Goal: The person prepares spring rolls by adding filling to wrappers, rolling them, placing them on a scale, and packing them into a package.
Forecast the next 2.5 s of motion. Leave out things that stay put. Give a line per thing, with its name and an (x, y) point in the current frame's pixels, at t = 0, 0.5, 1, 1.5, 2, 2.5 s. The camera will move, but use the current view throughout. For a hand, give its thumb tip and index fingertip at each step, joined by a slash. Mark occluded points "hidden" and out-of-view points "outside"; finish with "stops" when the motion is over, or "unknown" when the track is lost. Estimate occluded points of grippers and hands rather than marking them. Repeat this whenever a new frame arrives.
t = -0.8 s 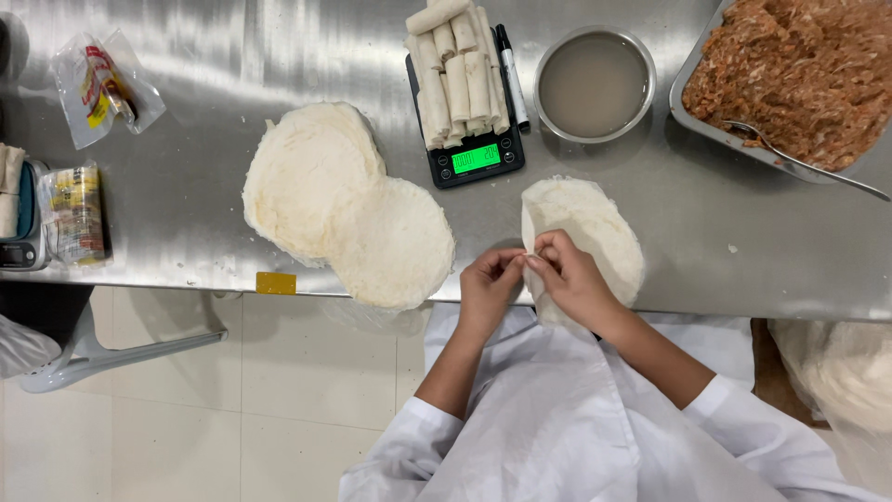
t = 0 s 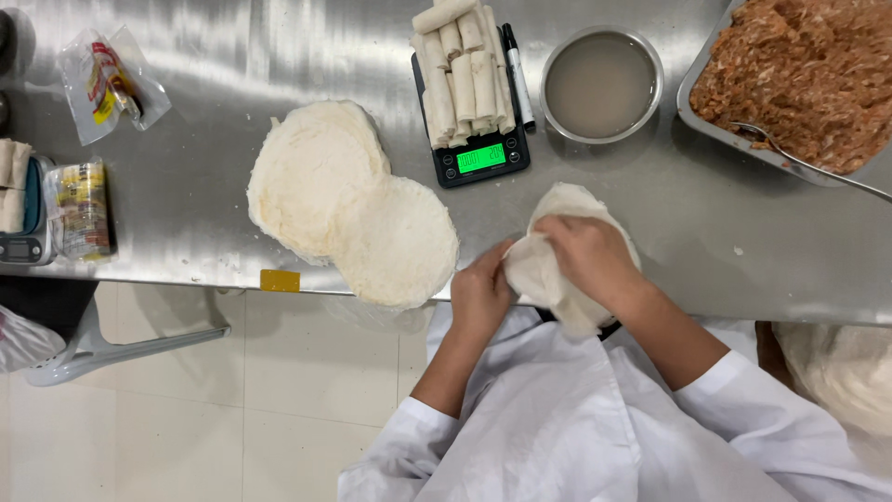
small stack of round white spring roll wrappers: (574, 258) (582, 268) (554, 282) (566, 284) (559, 272) (559, 273)
left hand: (501, 267)/(510, 244) (518, 261)/(531, 251) (494, 256)/(506, 233) (506, 262)/(518, 236) (406, 229)/(414, 214) (188, 240)/(153, 253)
right hand: (550, 233)/(539, 227) (539, 259)/(539, 242) (555, 249)/(543, 242) (530, 254)/(520, 252) (550, 245)/(544, 231) (541, 239)/(537, 232)

